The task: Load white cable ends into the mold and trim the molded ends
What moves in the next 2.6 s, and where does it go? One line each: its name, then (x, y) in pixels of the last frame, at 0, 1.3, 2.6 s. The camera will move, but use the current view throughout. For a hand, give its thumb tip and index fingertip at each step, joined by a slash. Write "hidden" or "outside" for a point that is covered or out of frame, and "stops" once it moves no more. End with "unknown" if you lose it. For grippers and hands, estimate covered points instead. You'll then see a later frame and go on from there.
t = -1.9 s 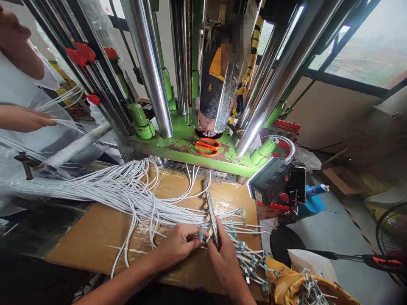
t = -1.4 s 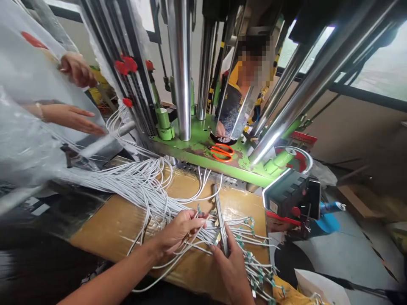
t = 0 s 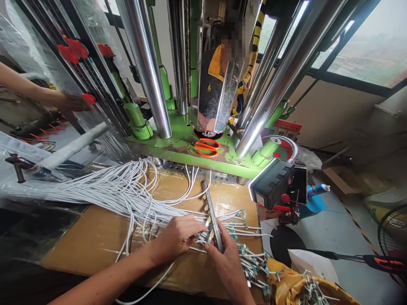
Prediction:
long metal jig bar: (213, 219) (216, 217) (221, 215)
white cable with green connector: hidden (188, 203) (194, 196)
left hand: (196, 234)/(206, 233) (195, 204)/(199, 203) (199, 199)/(199, 195)
right hand: (207, 243)/(216, 219) (212, 240)/(219, 219) (218, 242)/(223, 221)

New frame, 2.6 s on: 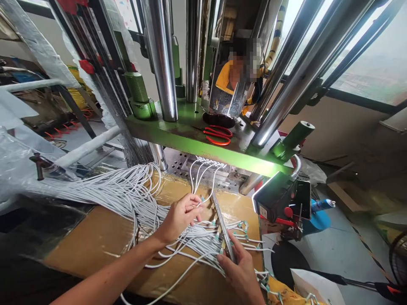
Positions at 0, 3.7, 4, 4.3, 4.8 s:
long metal jig bar: (212, 161) (208, 182) (215, 196) (214, 197) (210, 196)
bunch of molded white cables: (201, 176) (189, 184) (197, 195) (198, 198) (198, 201)
left hand: (202, 207)/(202, 203) (186, 184)/(185, 194) (191, 196)/(193, 206) (194, 199)/(197, 210) (196, 203)/(199, 212)
right hand: (219, 254)/(224, 231) (227, 194)/(227, 206) (230, 203)/(226, 216) (231, 205)/(226, 218) (231, 207)/(226, 220)

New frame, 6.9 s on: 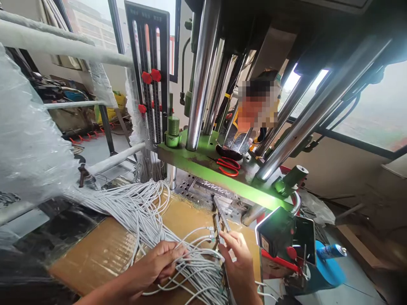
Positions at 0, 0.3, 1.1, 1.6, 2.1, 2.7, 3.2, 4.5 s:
long metal jig bar: (219, 232) (219, 232) (219, 232) (219, 232) (219, 232) (226, 263) (230, 286) hidden
bunch of molded white cables: (196, 246) (197, 251) (201, 258) (176, 215) (146, 178) hidden hidden hidden
white cable with molded end: hidden hidden hidden (205, 244) (248, 233) (229, 230) hidden hidden
left hand: (187, 247)/(187, 260) (187, 250)/(186, 266) (194, 255)/(192, 271) (175, 222)/(177, 230) (137, 168)/(136, 170) (213, 244)/(214, 249) (204, 273)/(211, 238) (206, 184)/(201, 182)
right hand: (222, 245)/(218, 235) (212, 242)/(208, 238) (208, 246)/(203, 253) (210, 248)/(207, 258) (247, 241)/(248, 252) (234, 301)/(237, 274) outside (232, 193)/(229, 192)

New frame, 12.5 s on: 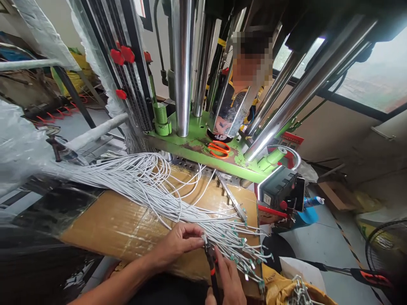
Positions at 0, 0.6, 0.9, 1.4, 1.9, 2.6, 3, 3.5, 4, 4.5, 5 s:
white cable with molded end: (204, 238) (195, 245) (193, 247) (190, 248) (187, 252) (184, 245) (187, 245) (190, 243) (190, 243) (193, 242) (194, 242)
black and red cutting pliers: (212, 267) (207, 273) (205, 275) (203, 275) (200, 279) (200, 272) (196, 274) (198, 272) (199, 272) (201, 272) (203, 273)
left hand: (206, 242)/(206, 245) (196, 247)/(198, 248) (194, 250)/(197, 252) (191, 252)/(192, 257) (187, 256)/(191, 261) (183, 246)/(184, 244) (184, 245)/(183, 235) (187, 245)/(190, 237) (189, 246)/(192, 253) (191, 244)/(193, 251) (190, 244)/(196, 247)
right hand: (216, 295)/(216, 249) (209, 292)/(210, 252) (211, 295)/(211, 251) (208, 300)/(200, 261) outside/(197, 264) (196, 292)/(189, 264) (200, 296)/(202, 249) (201, 291)/(204, 249) (200, 289)/(205, 247) (202, 287)/(195, 263) (207, 301)/(200, 257)

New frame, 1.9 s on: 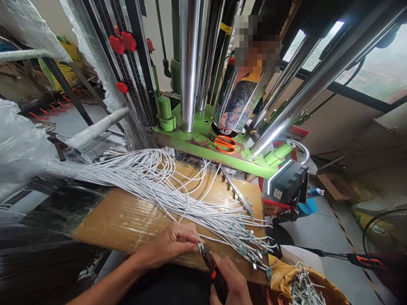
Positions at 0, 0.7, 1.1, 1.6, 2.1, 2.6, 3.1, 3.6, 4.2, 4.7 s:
white cable with molded end: (200, 245) (196, 239) (198, 238) (201, 237) (201, 236) (204, 235) (205, 236) (204, 236) (204, 235) (207, 230)
black and red cutting pliers: (212, 269) (212, 262) (208, 265) (209, 263) (210, 263) (213, 262) (214, 264) (214, 267) (213, 266) (216, 258)
left hand: (200, 249)/(203, 253) (196, 240)/(196, 238) (197, 239)/(194, 230) (199, 239)/(201, 230) (201, 240)/(203, 246) (202, 238)/(204, 244) (201, 237)/(206, 240) (198, 240)/(207, 240) (195, 240)/(207, 236) (205, 233)/(207, 235)
right hand: (219, 293)/(208, 256) (209, 281)/(200, 256) (213, 284)/(212, 242) (213, 279)/(214, 242) (212, 278)/(215, 240) (214, 276)/(206, 254) (218, 288)/(210, 249) (219, 295)/(206, 253) (215, 291)/(203, 260) (217, 273)/(217, 240)

